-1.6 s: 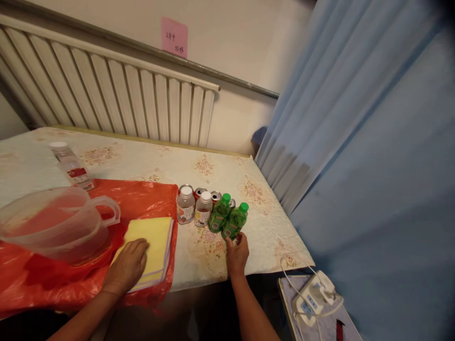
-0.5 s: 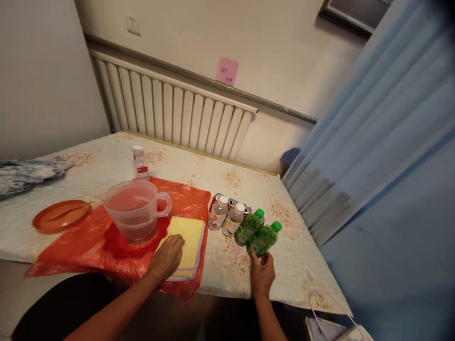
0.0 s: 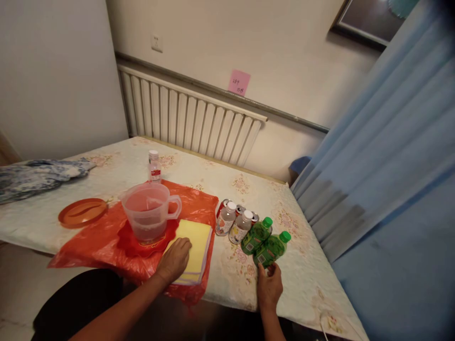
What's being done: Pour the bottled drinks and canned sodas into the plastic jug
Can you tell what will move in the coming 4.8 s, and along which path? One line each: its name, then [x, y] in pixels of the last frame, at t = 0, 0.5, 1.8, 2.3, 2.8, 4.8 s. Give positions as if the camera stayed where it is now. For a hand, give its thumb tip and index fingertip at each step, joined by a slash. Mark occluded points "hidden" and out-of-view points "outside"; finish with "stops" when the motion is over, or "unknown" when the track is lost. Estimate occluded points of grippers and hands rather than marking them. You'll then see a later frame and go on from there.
clear water bottle with red label: [154, 168] [154, 168] [154, 168] [154, 168] [156, 177] [200, 248]
right hand: [261, 262]/[269, 262] [261, 262]/[269, 262] [206, 211]/[209, 206] [151, 164]/[147, 148] [159, 165]/[155, 162] [184, 216]/[188, 211]

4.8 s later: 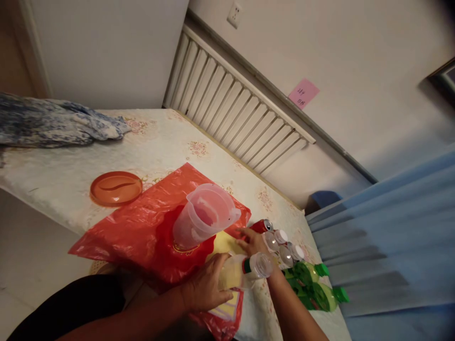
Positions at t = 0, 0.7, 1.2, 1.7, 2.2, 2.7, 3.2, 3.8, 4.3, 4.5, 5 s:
clear water bottle with red label: [243, 271] [247, 268] [245, 264] [246, 260] [245, 261] [246, 263] stops
translucent plastic jug: [202, 217] [214, 204] [304, 211] [328, 283] [335, 297] [332, 290] [334, 289] stops
left hand: [226, 293]/[232, 257] [227, 295]/[234, 258] [228, 289]/[234, 256] [229, 284]/[233, 254] stops
right hand: [237, 230]/[238, 223] [244, 203]/[243, 207] [347, 211]/[351, 222] [378, 267]/[383, 285] [375, 281]/[388, 300] [369, 276]/[371, 287] [368, 273]/[377, 288] [367, 275]/[384, 289] [365, 272]/[382, 288] stops

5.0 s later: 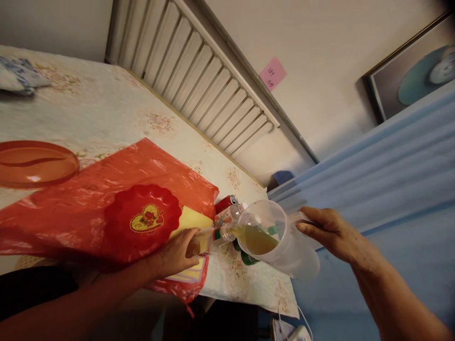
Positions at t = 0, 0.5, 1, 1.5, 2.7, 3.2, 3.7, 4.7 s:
translucent plastic jug: [275, 239] [270, 241] [271, 235] [237, 174] [165, 195] stops
right hand: [296, 224]/[306, 234] [295, 225]/[303, 236] [303, 222]/[304, 231] [283, 163]/[279, 177] [210, 203]/[209, 199] unknown

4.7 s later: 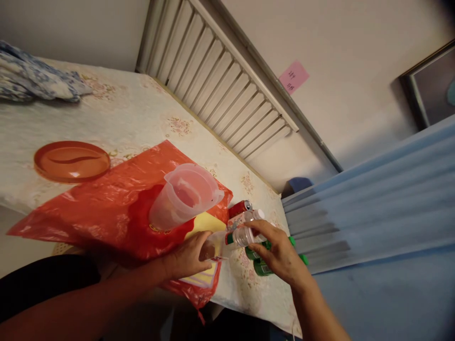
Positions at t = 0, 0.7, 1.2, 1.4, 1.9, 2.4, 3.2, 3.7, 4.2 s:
clear water bottle with red label: [226, 241] [222, 240] [214, 242] [222, 244] [256, 270] [277, 295] [301, 285] [296, 279] [293, 277]
white bottle cap: hidden hidden [272, 252] [245, 236] [289, 259] [316, 288] [328, 282] [320, 274] [316, 273]
left hand: [207, 263]/[213, 236] [206, 262]/[212, 235] [210, 262]/[213, 235] [214, 264]/[217, 238] [246, 291]/[243, 260] [252, 313]/[259, 275] [202, 245]/[202, 239] stops
right hand: [248, 243]/[244, 225] [249, 240]/[234, 227] [245, 245]/[242, 227] [249, 253]/[258, 226] [245, 290]/[252, 260] [271, 312]/[271, 283] [294, 289]/[297, 278] [288, 282]/[292, 272] [288, 286]/[292, 277]

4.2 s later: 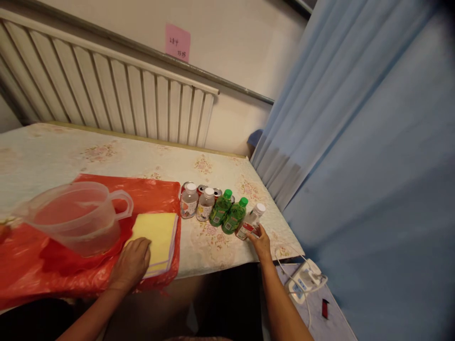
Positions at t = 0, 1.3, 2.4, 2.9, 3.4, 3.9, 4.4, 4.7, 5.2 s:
clear water bottle with red label: [250, 223] [249, 224] [249, 224] [249, 224] [248, 232] [195, 257] [149, 235] [139, 204] [127, 187]
white bottle cap: [260, 208] [260, 209] [260, 209] [260, 209] [259, 215] [183, 245] [46, 270] [61, 302] [64, 307]
left hand: [149, 248]/[152, 242] [143, 253]/[141, 225] [148, 253]/[147, 226] [170, 255]/[176, 247] [182, 256]/[187, 247] [185, 255]/[192, 227] [79, 266]/[90, 243] [79, 298]/[97, 278] [83, 300]/[96, 282]
right hand: [249, 231]/[255, 222] [187, 247]/[188, 218] [188, 249]/[188, 221] [248, 233]/[263, 222] [243, 238]/[250, 227] [197, 270]/[196, 243] [152, 251]/[151, 224] [154, 212]/[146, 192] [149, 184]/[135, 173]

